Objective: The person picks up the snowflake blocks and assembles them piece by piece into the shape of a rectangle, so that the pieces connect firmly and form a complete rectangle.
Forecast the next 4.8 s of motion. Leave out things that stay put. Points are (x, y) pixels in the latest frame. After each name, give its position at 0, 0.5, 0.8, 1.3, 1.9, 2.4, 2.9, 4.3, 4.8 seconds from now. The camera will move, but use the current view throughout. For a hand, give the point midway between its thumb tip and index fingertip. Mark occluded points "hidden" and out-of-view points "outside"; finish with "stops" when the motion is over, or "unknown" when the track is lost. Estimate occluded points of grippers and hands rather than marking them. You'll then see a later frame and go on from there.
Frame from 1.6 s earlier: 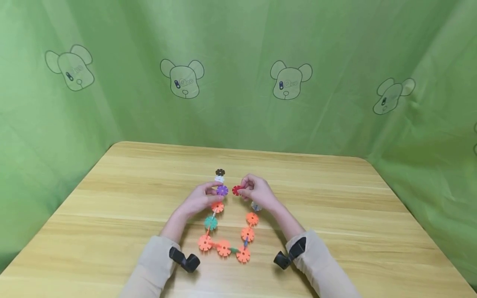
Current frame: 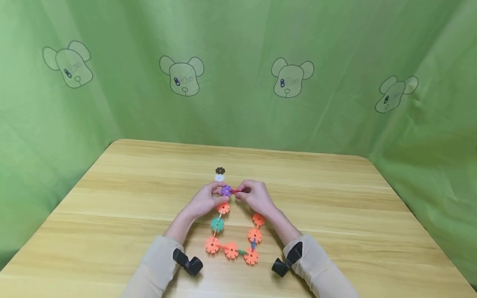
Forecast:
multicolored snowflake block frame: (217, 225) (218, 229) (214, 232) (208, 231) (207, 230) (207, 231) (208, 231) stops
red snowflake block: (236, 191) (233, 194) (227, 196) (219, 195) (217, 196) (218, 196) (219, 195) (220, 191) (220, 191)
white snowflake block: (219, 178) (219, 178) (219, 178) (219, 178) (219, 178) (222, 178) (229, 183) (229, 191) (229, 192)
left hand: (240, 192) (240, 195) (233, 196) (224, 195) (223, 195) (223, 195) (225, 195) (226, 191) (226, 191)
right hand: (248, 194) (246, 194) (248, 185) (239, 173) (232, 177) (234, 179) (242, 181) (242, 188) (242, 189)

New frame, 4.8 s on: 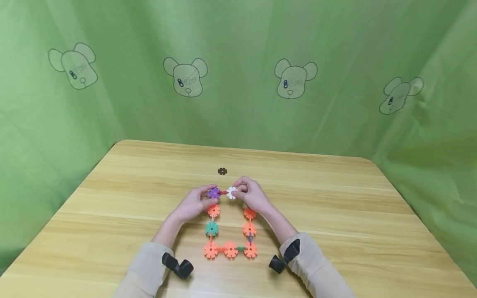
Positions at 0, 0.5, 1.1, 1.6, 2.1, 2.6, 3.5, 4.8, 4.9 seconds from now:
brown snowflake block: (222, 171) (222, 171) (222, 171) (222, 171) (222, 171) (222, 171) (228, 174) (241, 191) (240, 192)
right hand: (244, 190) (243, 191) (240, 193) (241, 188) (247, 172) (236, 168) (240, 176) (254, 190) (254, 191)

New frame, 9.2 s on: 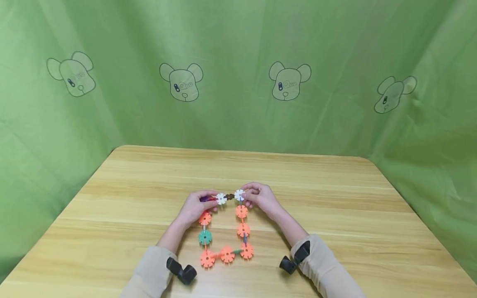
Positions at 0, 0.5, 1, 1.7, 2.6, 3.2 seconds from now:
multicolored snowflake block frame: (205, 238) (205, 238) (205, 238) (204, 238) (208, 225) (233, 218)
red snowflake block: (212, 198) (213, 198) (213, 198) (213, 198) (200, 187) (207, 191)
white snowflake block: (221, 199) (222, 199) (222, 199) (222, 198) (207, 183) (210, 185)
brown snowflake block: (230, 196) (230, 198) (230, 198) (229, 197) (214, 179) (213, 177)
left hand: (230, 198) (231, 198) (231, 198) (231, 198) (217, 185) (222, 189)
right hand: (253, 192) (252, 194) (252, 195) (251, 195) (256, 209) (269, 189)

